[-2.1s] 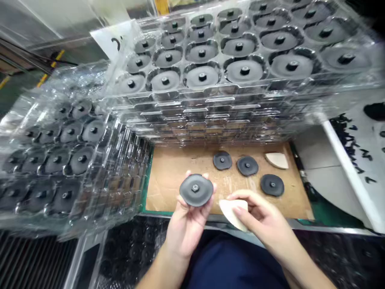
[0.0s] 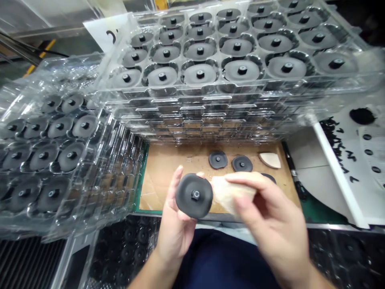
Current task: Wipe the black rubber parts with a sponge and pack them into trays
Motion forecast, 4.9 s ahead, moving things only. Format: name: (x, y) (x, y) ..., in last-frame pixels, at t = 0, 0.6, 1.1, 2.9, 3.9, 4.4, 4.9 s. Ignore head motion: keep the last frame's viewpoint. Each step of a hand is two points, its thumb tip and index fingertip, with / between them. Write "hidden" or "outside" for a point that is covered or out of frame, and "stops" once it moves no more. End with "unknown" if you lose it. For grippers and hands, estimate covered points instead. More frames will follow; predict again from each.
black oval rubber part: (194, 195) (202, 204) (196, 209) (196, 216) (192, 211) (192, 214) (199, 240)
cream wedge sponge: (230, 193) (217, 201) (224, 195) hidden (206, 230) (225, 183) (182, 210)
left hand: (199, 207)/(182, 175) (202, 217)/(199, 184) (179, 215)/(198, 186) (184, 228)/(189, 183) (187, 229)/(187, 188) (173, 233)/(193, 190) (179, 229)/(200, 193)
right hand: (228, 198)/(217, 185) (220, 208)/(205, 207) (222, 190)/(218, 182) (204, 195)/(186, 201) (206, 225)/(190, 225) (223, 182)/(213, 177) (219, 209)/(195, 210)

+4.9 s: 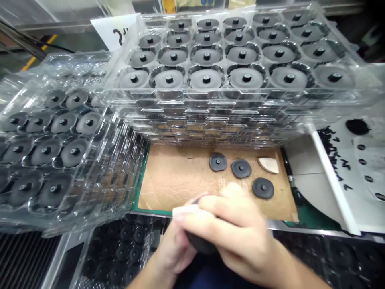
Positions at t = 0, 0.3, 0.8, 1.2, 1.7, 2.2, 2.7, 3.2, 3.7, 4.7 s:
black oval rubber part: (202, 239) (199, 226) (199, 209) (192, 205) (197, 211) (203, 217) (199, 201) (195, 195) stops
cream wedge sponge: (188, 210) (201, 213) (219, 217) (200, 227) (206, 191) (198, 189) (219, 191) (220, 184) (192, 210) (189, 211)
left hand: (183, 227)/(202, 193) (192, 228)/(203, 194) (193, 226)/(197, 186) (194, 222)/(194, 186) unknown
right hand: (223, 210)/(200, 209) (215, 221)/(194, 209) (228, 213)/(216, 205) (197, 218)/(182, 212) (218, 211)/(202, 204) (209, 192)/(193, 191) (215, 198)/(211, 186) (218, 183)/(215, 176) (200, 205)/(187, 203) (200, 209)/(185, 204)

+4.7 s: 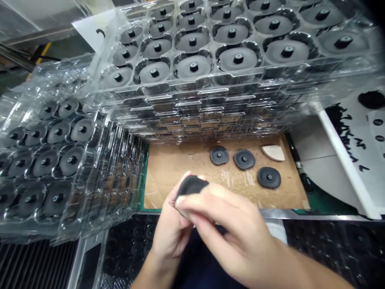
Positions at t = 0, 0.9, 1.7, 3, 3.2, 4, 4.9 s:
black oval rubber part: (192, 189) (183, 182) (197, 194) (198, 192) (197, 208) (205, 225) (203, 209)
cream wedge sponge: (183, 210) (221, 186) (199, 215) (193, 219) (187, 191) hidden (228, 182)
left hand: (203, 211)/(192, 175) (176, 189)/(175, 165) (200, 203)/(192, 173) (207, 210)/(199, 180) (212, 214)/(208, 190) (204, 216)/(203, 191) (191, 223)/(208, 187)
right hand: (196, 207)/(179, 204) (218, 183)/(212, 183) (209, 210)/(193, 210) (202, 211)/(184, 209) (204, 207)/(188, 205) (209, 210)/(186, 220) (227, 187)/(218, 180)

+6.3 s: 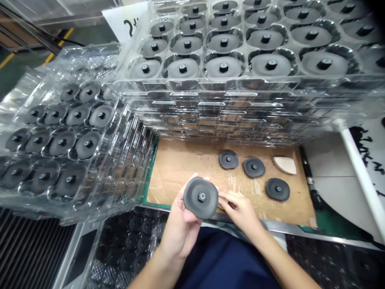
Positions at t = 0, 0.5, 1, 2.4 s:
black oval rubber part: (201, 197) (202, 209) (209, 227) (218, 243)
cream wedge sponge: (201, 198) (203, 202) (208, 213) (204, 211)
left hand: (199, 211)/(197, 177) (202, 217)/(203, 183) (202, 218)/(216, 189) (223, 267)/(213, 223)
right hand: (220, 193)/(216, 194) (207, 211)/(189, 200) (226, 206)/(204, 210) (233, 255)/(222, 239)

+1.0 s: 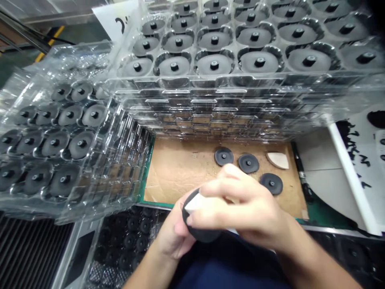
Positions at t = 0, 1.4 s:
black oval rubber part: (202, 219) (211, 236)
left hand: (194, 210)/(210, 184) (216, 257)/(207, 216)
right hand: (216, 197)/(196, 203) (226, 245)/(216, 231)

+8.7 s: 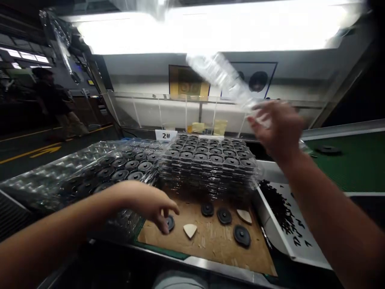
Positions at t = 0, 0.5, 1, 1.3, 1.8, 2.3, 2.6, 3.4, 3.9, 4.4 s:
black oval rubber part: (168, 223) (168, 223) (168, 223) (169, 221) (191, 212) (180, 210) (172, 208) (182, 209) (197, 206) (200, 206)
cream wedge sponge: (190, 230) (190, 230) (190, 230) (190, 230) (190, 230) (190, 230) (187, 232) (183, 200) (206, 212) (208, 217)
clear plastic tray: (227, 82) (210, 150) (214, 152) (211, 148) stops
right hand: (247, 121)/(251, 111) (214, 161)/(212, 159) (219, 166)/(211, 159) (210, 221)/(203, 219) (196, 207)/(188, 220) (191, 212)/(184, 229) (187, 228)/(186, 226) (187, 201)/(181, 196) (206, 209)/(200, 204) (214, 208)/(208, 203)

